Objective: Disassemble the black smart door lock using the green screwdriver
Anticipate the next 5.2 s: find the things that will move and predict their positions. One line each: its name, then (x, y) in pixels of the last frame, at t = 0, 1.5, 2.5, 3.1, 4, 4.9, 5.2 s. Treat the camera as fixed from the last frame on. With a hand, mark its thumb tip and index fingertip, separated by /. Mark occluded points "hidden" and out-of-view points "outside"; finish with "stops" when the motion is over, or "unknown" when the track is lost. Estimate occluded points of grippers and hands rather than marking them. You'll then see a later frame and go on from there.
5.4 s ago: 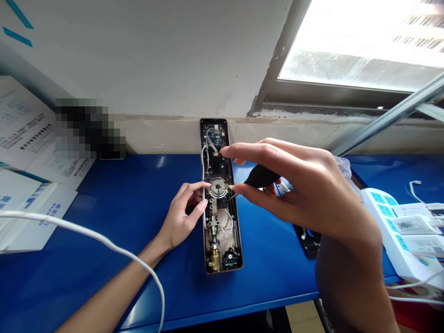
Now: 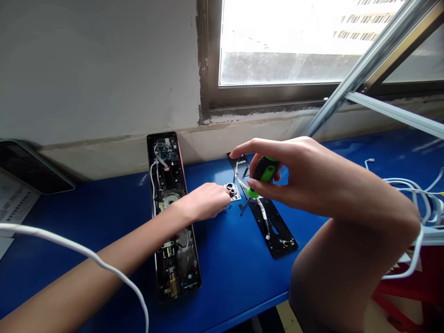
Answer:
green and black screwdriver: (259, 179) (220, 173) (206, 216) (203, 227) (213, 224) (215, 229) (215, 229)
black smart door lock body: (171, 205) (171, 205) (171, 222) (166, 242) (176, 242) (172, 241) (172, 244)
left hand: (221, 204)/(219, 210) (174, 195)/(184, 187) (149, 205)/(151, 183) (147, 220)/(149, 194) (159, 220)/(153, 193) (158, 190)/(149, 170) (152, 177)/(152, 163)
right hand: (256, 183)/(232, 158) (216, 178)/(209, 164) (204, 225)/(205, 220) (204, 232)/(206, 234) (211, 222)/(214, 226) (193, 187)/(203, 195) (164, 169)/(162, 166)

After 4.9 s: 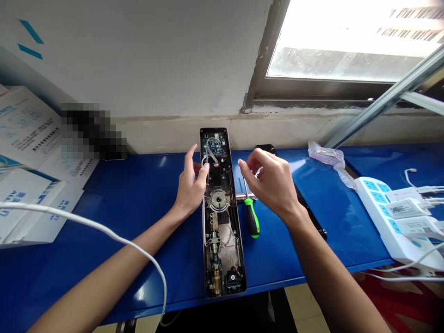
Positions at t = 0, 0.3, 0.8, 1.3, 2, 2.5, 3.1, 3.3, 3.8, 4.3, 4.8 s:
thin white connector cable: (204, 211) (204, 211) (204, 211) (204, 211) (202, 206) (196, 207) (188, 213) (182, 215) (197, 213) stops
left hand: (206, 164)/(197, 146) (201, 152)/(200, 140) (198, 149)/(199, 141) (199, 151)/(200, 142) (199, 150)/(199, 140) (183, 137)/(188, 132) (196, 159)/(198, 145) (193, 160)/(196, 146) (198, 156)/(201, 150) (199, 147)/(207, 146) (173, 134)/(179, 130)
right hand: (242, 163)/(249, 172) (219, 144)/(216, 142) (210, 155)/(202, 144) (209, 156)/(201, 156) (205, 150)/(200, 154) (196, 156)/(183, 137) (215, 160)/(208, 155) (213, 161)/(204, 157) (211, 166)/(200, 158) (206, 164)/(203, 169) (197, 173)/(185, 173)

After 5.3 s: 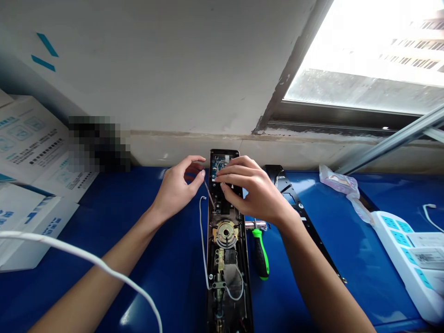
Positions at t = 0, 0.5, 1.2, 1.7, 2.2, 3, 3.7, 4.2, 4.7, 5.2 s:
left hand: (207, 172)/(208, 163) (209, 171)/(212, 156) (220, 179)/(213, 153) (217, 181)/(213, 151) (217, 182)/(218, 155) stops
right hand: (225, 185)/(215, 183) (225, 189)/(220, 184) (228, 177)/(231, 181) (241, 195)/(240, 189) (248, 196)/(238, 191) (247, 201)/(234, 182) unknown

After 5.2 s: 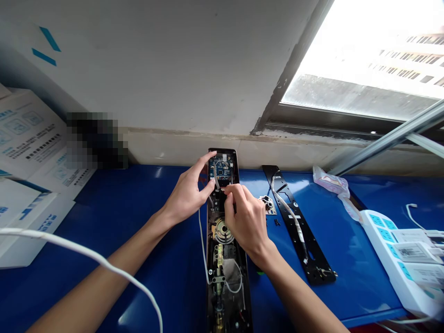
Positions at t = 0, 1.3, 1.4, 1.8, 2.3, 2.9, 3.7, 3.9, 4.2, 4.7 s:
green and black screwdriver: (260, 272) (260, 272) (260, 272) (260, 272) (256, 237) (291, 170) (326, 149) (298, 162) (279, 169) (274, 170)
left hand: (214, 179)/(218, 152) (214, 174)/(218, 153) (213, 173)/(217, 153) (219, 178)/(223, 161) (225, 181)/(230, 171) (227, 185)/(239, 181) (212, 178)/(212, 159) (219, 191)/(222, 169) (222, 203)/(233, 195) (224, 204)/(235, 195)
right hand: (233, 196)/(224, 194) (250, 172)/(246, 173) (244, 168)/(238, 168) (247, 180)/(243, 183) (245, 230)/(254, 229) (278, 178)/(289, 177) (287, 144)/(309, 119) (266, 159)/(280, 138) (252, 169)/(261, 149) (250, 173)/(255, 148)

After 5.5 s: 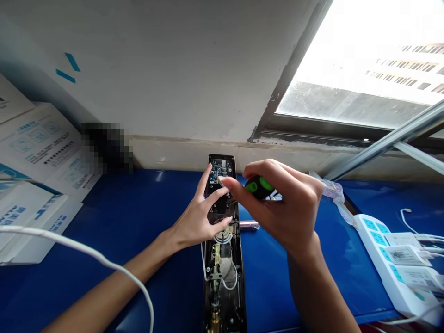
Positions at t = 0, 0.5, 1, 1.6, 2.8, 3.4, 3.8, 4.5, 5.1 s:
green and black screwdriver: (251, 188) (264, 195) (266, 195) (262, 198) (267, 203) (257, 209) (260, 201) (262, 202) (257, 199)
left hand: (229, 218)/(232, 189) (226, 217)/(236, 192) (226, 217)/(236, 190) (226, 215)/(226, 174) (215, 201)/(217, 182) (215, 199)/(219, 180) (214, 198)/(216, 180) (212, 195)/(216, 184) (210, 194)/(215, 189)
right hand: (226, 184)/(245, 186) (248, 182)/(253, 183) (256, 183)/(257, 165) (256, 195)/(248, 168) (243, 194)/(245, 178) (244, 204)/(242, 188) (248, 196)/(248, 170) (247, 197)/(249, 170) (252, 195)/(252, 158)

